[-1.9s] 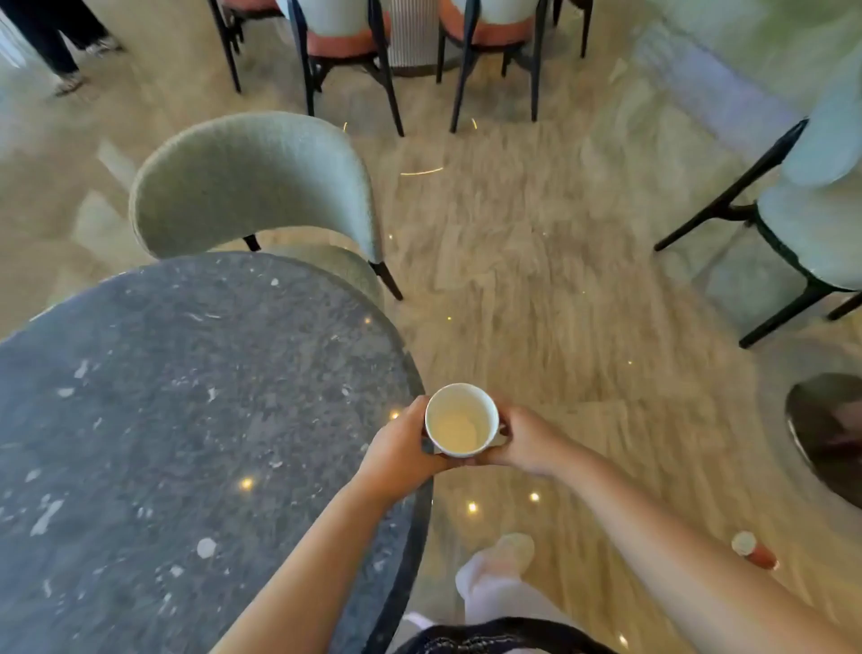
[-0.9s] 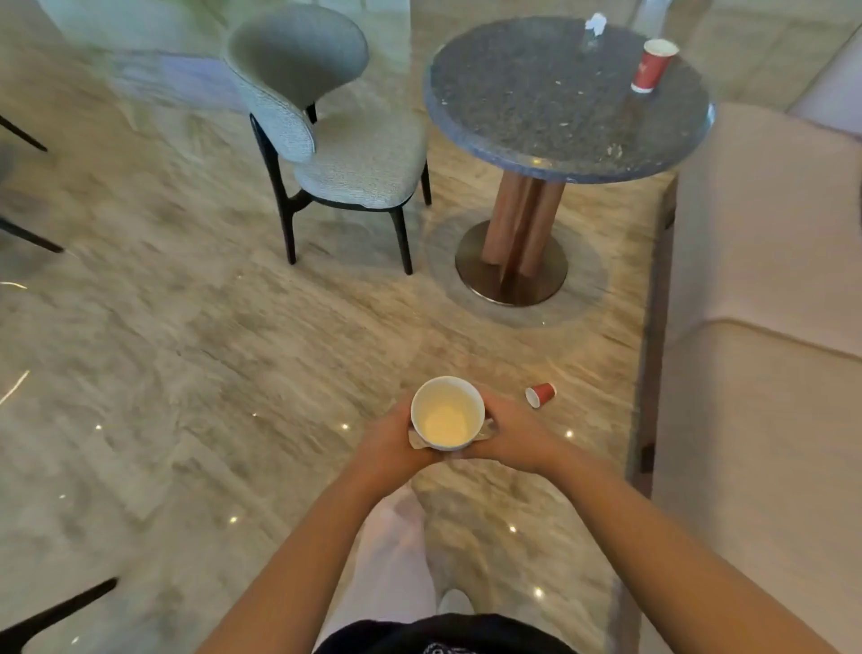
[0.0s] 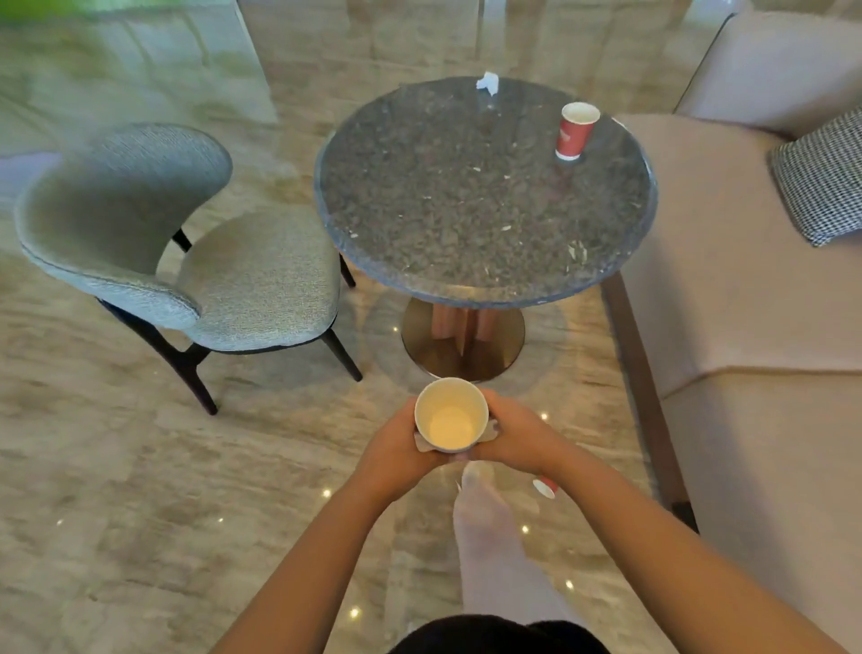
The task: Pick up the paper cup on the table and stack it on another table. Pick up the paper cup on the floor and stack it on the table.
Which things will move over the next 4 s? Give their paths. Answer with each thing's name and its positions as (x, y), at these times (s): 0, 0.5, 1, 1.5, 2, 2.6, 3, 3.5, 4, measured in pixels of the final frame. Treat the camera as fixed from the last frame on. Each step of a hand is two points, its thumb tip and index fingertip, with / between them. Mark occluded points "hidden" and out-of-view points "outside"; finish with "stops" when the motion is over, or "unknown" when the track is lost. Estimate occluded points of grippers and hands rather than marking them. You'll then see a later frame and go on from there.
stack of red paper cups: (451, 415) (493, 263) (484, 240) (478, 230) (473, 234) (473, 234) (473, 234) (473, 234) hidden
left hand: (473, 452)/(449, 394) (508, 283)/(488, 242) (493, 256)/(479, 228) (484, 244)/(474, 216) (469, 277)/(458, 263) (566, 295)/(570, 273) (646, 354)/(642, 326) (679, 411)/(671, 388) (592, 442)/(593, 427)
right hand: (450, 457)/(450, 389) (491, 284)/(493, 241) (476, 250)/(486, 219) (467, 243)/(480, 205) (480, 253)/(510, 222) (570, 299)/(612, 283) (656, 360)/(696, 345) (703, 435)/(725, 407) (619, 451)/(642, 434)

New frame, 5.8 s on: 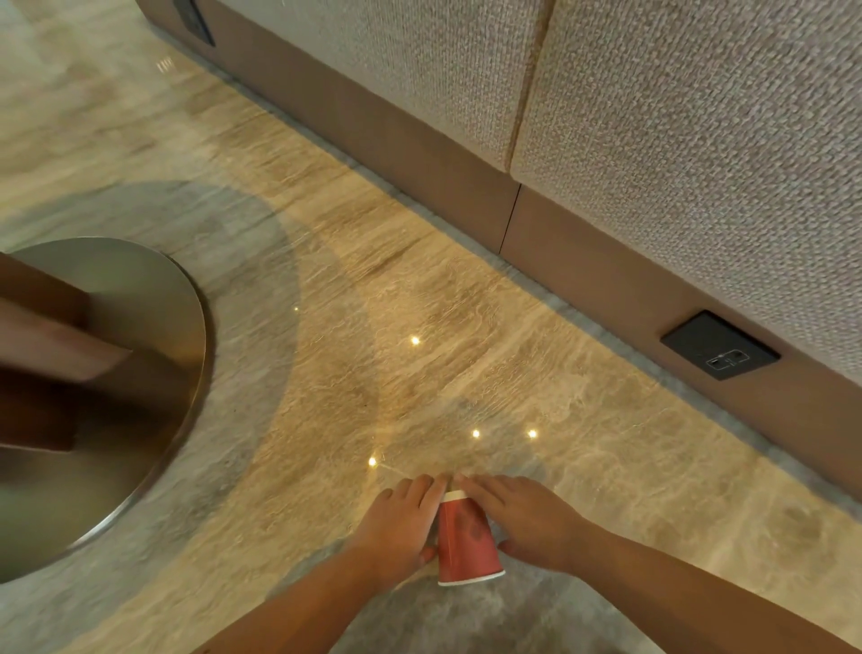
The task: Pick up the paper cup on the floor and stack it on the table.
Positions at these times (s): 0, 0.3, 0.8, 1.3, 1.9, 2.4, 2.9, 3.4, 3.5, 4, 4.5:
red paper cup: (467, 539) (467, 551) (468, 531) (459, 514) (467, 428) hidden hidden hidden hidden hidden hidden
left hand: (445, 536)/(449, 465) (452, 541)/(453, 475) (473, 558)/(465, 471) (486, 549)/(480, 478) (481, 465)/(474, 385) unknown
right hand: (489, 528)/(452, 468) (467, 532)/(442, 468) (467, 545)/(454, 504) (458, 565)/(441, 522) (462, 477)/(451, 398) unknown

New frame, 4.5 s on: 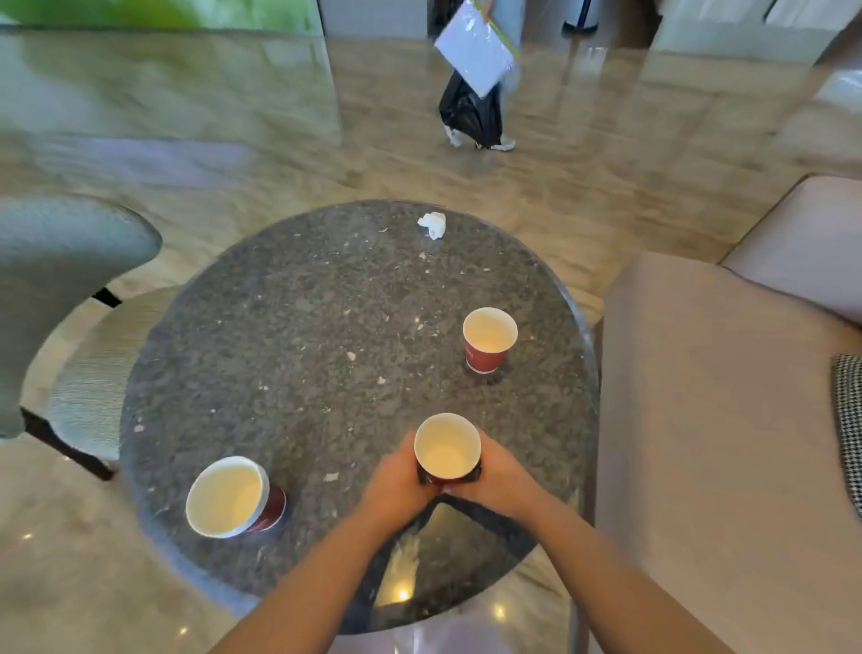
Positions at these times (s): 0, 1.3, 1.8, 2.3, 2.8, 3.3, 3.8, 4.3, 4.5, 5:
red paper cup: (447, 449) (455, 461) (455, 461) (455, 461) (455, 461) (455, 461) (455, 461) (456, 463) (446, 452) (330, 434)
red paper cup: (489, 340) (489, 340) (489, 332) (487, 331) (490, 366) (466, 424) (454, 447) (456, 449) (444, 444) (319, 430)
left hand: (452, 478)/(435, 426) (456, 375)/(445, 333) (482, 351)/(480, 305) (486, 352)/(476, 309) (493, 408)/(475, 342) (467, 467)/(450, 400) (459, 481)/(434, 406) (460, 479)/(446, 414) (453, 475)/(436, 421) (331, 467)/(298, 410)
right hand: (439, 488)/(448, 423) (503, 370)/(529, 338) (477, 352)/(500, 320) (478, 354)/(497, 316) (476, 404)/(496, 343) (461, 463)/(472, 403) (443, 492)/(456, 413) (446, 488)/(456, 420) (436, 480)/(446, 415) (316, 476)/(313, 399)

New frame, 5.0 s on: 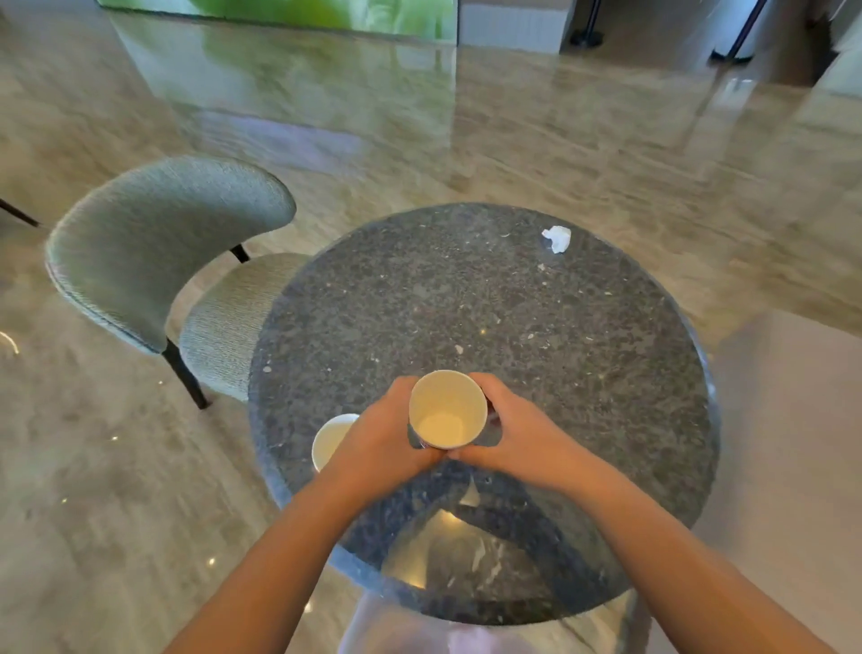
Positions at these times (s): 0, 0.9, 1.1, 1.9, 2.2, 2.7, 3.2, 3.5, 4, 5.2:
stack of red paper cups: (334, 441) (334, 441) (334, 441) (334, 441) (345, 455) (282, 459) outside outside outside outside
red paper cup: (447, 410) (334, 438) (335, 441) (347, 450) (347, 450) (286, 455) (15, 490) outside outside outside
left hand: (452, 447)/(433, 386) (356, 470)/(320, 409) (356, 469)/(322, 409) (369, 480)/(318, 410) (369, 484)/(306, 408) (310, 499)/(277, 436) (39, 533)/(21, 479) outside outside outside
right hand: (441, 452)/(447, 380) (334, 480)/(321, 382) (335, 482)/(324, 388) (351, 483)/(337, 403) (348, 487)/(346, 393) (287, 503)/(281, 431) (13, 542)/(0, 464) outside outside outside

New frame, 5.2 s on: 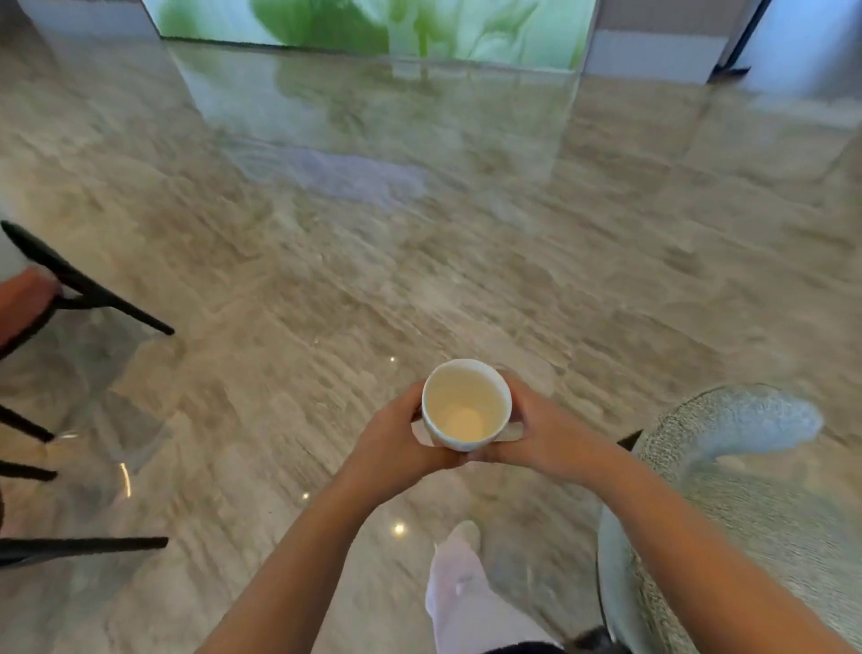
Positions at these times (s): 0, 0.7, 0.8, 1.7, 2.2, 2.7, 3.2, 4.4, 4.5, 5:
stack of red paper cups: (466, 406) (599, 170) (619, 153) outside outside outside outside outside outside outside
red paper cup: (466, 403) (600, 166) (621, 149) outside outside outside outside outside outside outside
left hand: (473, 454)/(458, 381) (590, 199)/(601, 161) (609, 174)/(625, 144) outside outside outside outside outside outside outside
right hand: (457, 451)/(460, 371) (580, 185)/(607, 147) (599, 169)/(631, 134) outside outside outside outside outside outside outside

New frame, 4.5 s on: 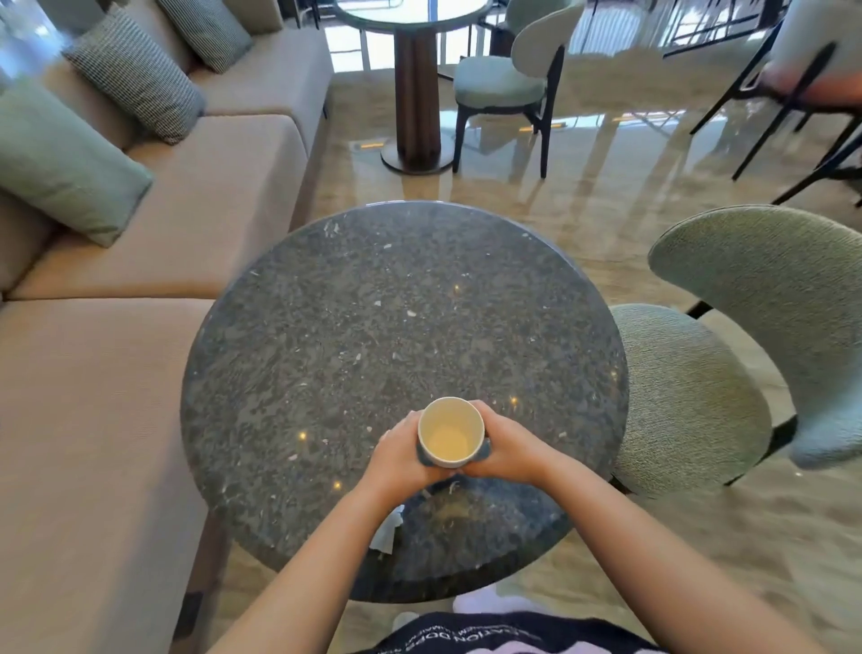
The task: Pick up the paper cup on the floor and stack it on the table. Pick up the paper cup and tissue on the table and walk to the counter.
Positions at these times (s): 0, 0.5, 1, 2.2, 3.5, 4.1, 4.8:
stack of red paper cups: (451, 434) (452, 436) (452, 436) (324, 425) hidden hidden hidden
red paper cup: (451, 430) (452, 430) (452, 430) (320, 415) hidden hidden hidden
crumpled white tissue: (388, 530) (388, 530) (386, 507) (261, 507) hidden hidden hidden
left hand: (467, 473)/(450, 417) (439, 479)/(402, 406) (410, 510)/(365, 490) (259, 487)/(263, 466) unknown
right hand: (449, 473)/(450, 409) (462, 471)/(462, 388) (457, 473)/(462, 374) (339, 464)/(314, 393) unknown

